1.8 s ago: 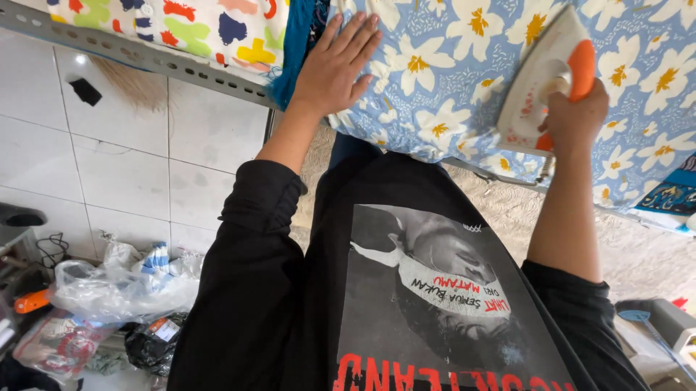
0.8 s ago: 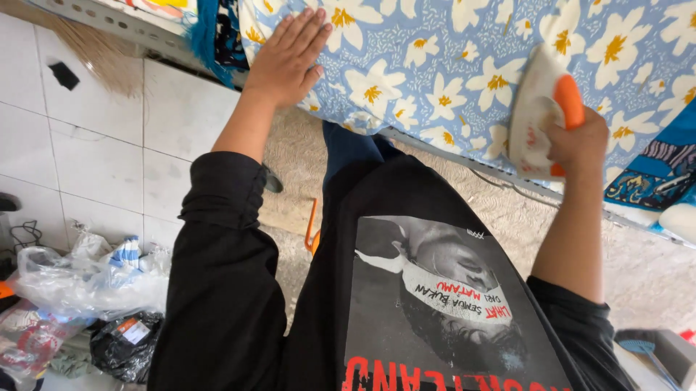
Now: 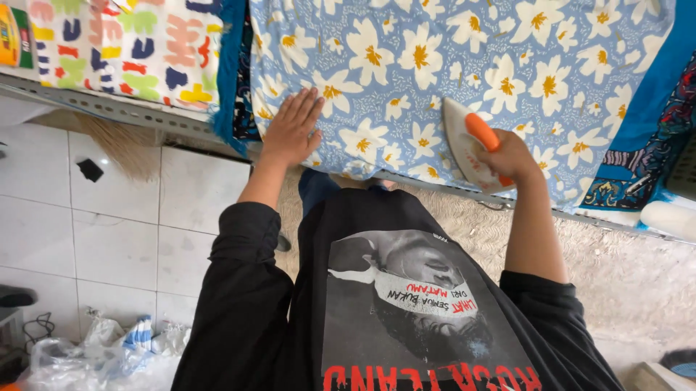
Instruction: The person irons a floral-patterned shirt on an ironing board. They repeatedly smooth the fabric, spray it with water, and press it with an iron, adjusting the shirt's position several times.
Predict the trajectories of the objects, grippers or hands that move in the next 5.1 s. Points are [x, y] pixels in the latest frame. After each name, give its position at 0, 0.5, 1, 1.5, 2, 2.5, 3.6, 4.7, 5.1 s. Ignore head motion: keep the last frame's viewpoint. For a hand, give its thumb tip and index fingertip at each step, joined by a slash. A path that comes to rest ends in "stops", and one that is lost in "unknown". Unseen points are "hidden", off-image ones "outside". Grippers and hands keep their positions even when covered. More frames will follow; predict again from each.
white iron with orange handle: [475, 144] [310, 81] [322, 88] [313, 54] [355, 120] [295, 34] [316, 118] [353, 115] [515, 165]
light blue floral shirt: [446, 76] [446, 76] [460, 25] [457, 18] [449, 14] [456, 19] [456, 26] [456, 35] [442, 46]
left hand: [320, 132]/[324, 99] [255, 124]/[245, 100] [250, 84]/[243, 86] [242, 85]/[238, 95] [238, 84]/[233, 95] [240, 88]/[235, 97] [260, 118]/[262, 119] [254, 115]/[256, 117] [254, 117]/[254, 117]
right hand: [480, 156]/[480, 144] [316, 90]/[319, 70] [323, 99]/[324, 84] [310, 64]/[314, 48] [356, 131]/[357, 117] [288, 38]/[303, 24] [328, 130]/[327, 121] [353, 126]/[364, 110] [520, 173]/[527, 174]

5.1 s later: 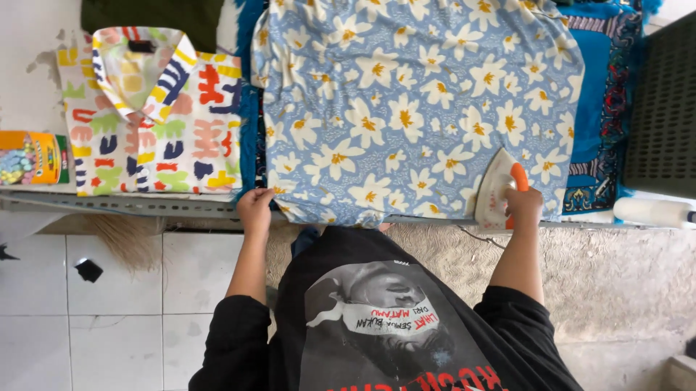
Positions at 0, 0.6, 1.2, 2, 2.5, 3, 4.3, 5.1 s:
white iron with orange handle: [500, 190] [419, 160] [587, 162] [606, 192] [648, 188] [642, 201] stops
light blue floral shirt: [415, 106] [414, 101] [400, 106] [403, 102] [400, 101] [406, 107] [428, 112] [433, 69]
left hand: [273, 190]/[272, 190] [268, 189]/[265, 190] [270, 190]/[267, 191] [268, 191]/[266, 190] [279, 190]/[273, 198] [278, 200]/[271, 202] [294, 204]/[287, 203] [274, 109]/[263, 105]
right hand: [507, 196]/[513, 196] [431, 170]/[430, 159] [597, 162]/[594, 167] [620, 193]/[622, 193] [637, 195]/[655, 192] [567, 218]/[566, 232] [578, 218]/[585, 219] [603, 124]/[599, 115]

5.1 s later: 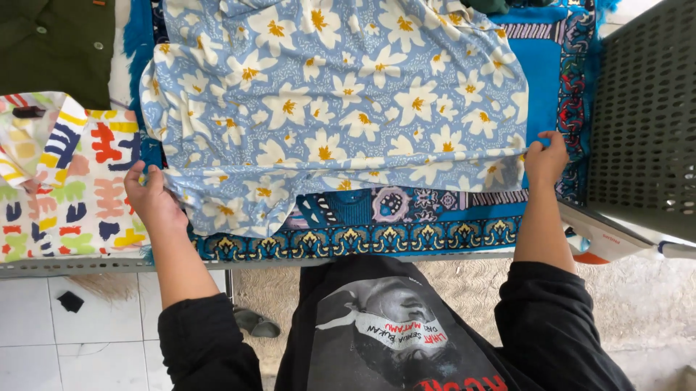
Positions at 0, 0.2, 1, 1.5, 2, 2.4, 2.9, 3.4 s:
light blue floral shirt: [332, 109] [333, 93] [333, 73] [348, 76] [345, 91] [340, 96] [327, 112] [323, 136]
left hand: [152, 170]/[142, 166] [157, 138]/[150, 133] [240, 143]/[197, 124] [158, 36]/[144, 16] [185, 185]/[171, 176] [181, 167]/[183, 173] [151, 210]/[137, 216] [155, 233]/[142, 234]
right hand: [543, 148]/[539, 138] [534, 124]/[530, 119] [494, 130]/[508, 116] [491, 154]/[510, 138] [509, 167]/[507, 171] [525, 155]/[525, 157] [516, 189]/[517, 191] [508, 222]/[517, 228]

